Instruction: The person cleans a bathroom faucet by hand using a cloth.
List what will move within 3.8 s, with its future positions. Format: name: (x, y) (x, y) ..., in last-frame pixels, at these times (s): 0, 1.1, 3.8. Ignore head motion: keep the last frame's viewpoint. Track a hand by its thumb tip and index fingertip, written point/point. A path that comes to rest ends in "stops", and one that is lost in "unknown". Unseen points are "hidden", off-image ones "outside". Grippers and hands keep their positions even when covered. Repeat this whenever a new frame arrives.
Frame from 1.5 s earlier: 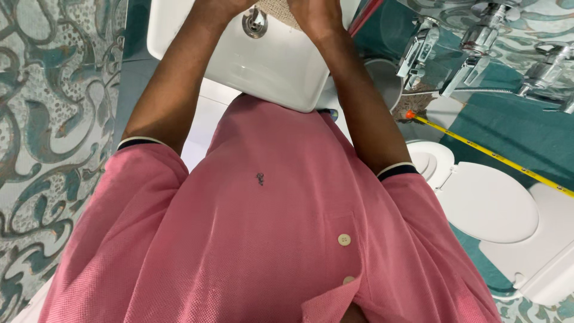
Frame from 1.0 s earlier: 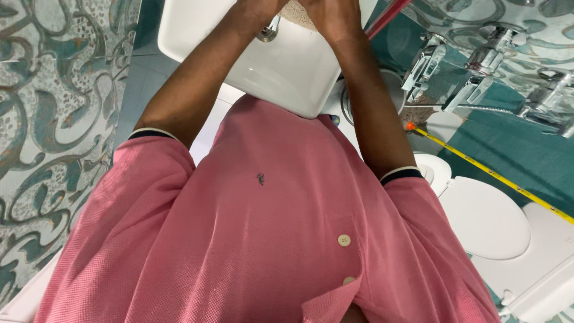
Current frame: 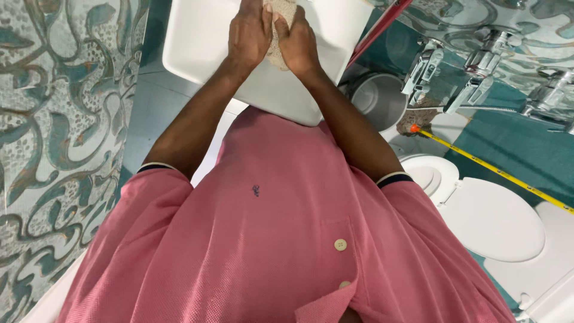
beige woven cloth: (279, 29) (254, 30) (333, 57)
left hand: (266, 3)/outside (254, 48)/(242, 33) (334, 58)/(331, 43)
right hand: (275, 13)/(286, 12) (278, 59)/(271, 24) (339, 43)/(339, 47)

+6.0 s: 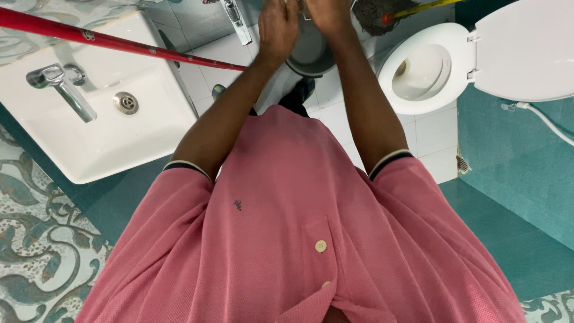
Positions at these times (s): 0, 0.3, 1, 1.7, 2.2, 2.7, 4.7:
beige woven cloth: (297, 7) (290, 6) (304, 17) (311, 26) (310, 54) outside outside
left hand: (293, 3)/outside (292, 14)/(288, 2) (297, 22)/(290, 8) (298, 34)/(292, 30) (306, 70)/(298, 63) outside outside

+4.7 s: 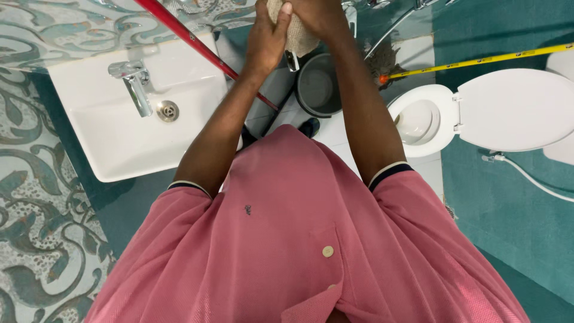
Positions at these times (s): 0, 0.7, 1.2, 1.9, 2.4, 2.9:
beige woven cloth: (294, 27) (285, 15) (346, 59) (382, 16) (388, 17) (406, 8)
left hand: (289, 6)/outside (281, 41)/(277, 31) (328, 85)/(333, 71) outside outside outside

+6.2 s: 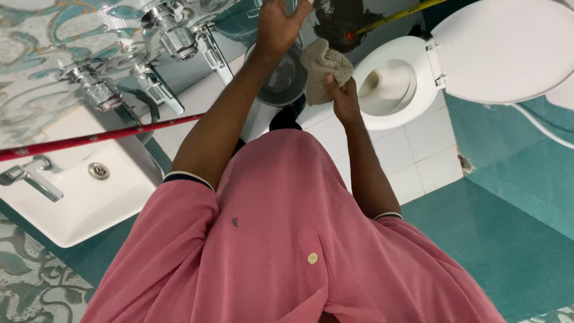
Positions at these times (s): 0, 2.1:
beige woven cloth: (324, 68) (255, 33)
left hand: (309, 4)/outside (245, 31)/(266, 49)
right hand: (329, 75)/(325, 64) (257, 43)/(245, 13)

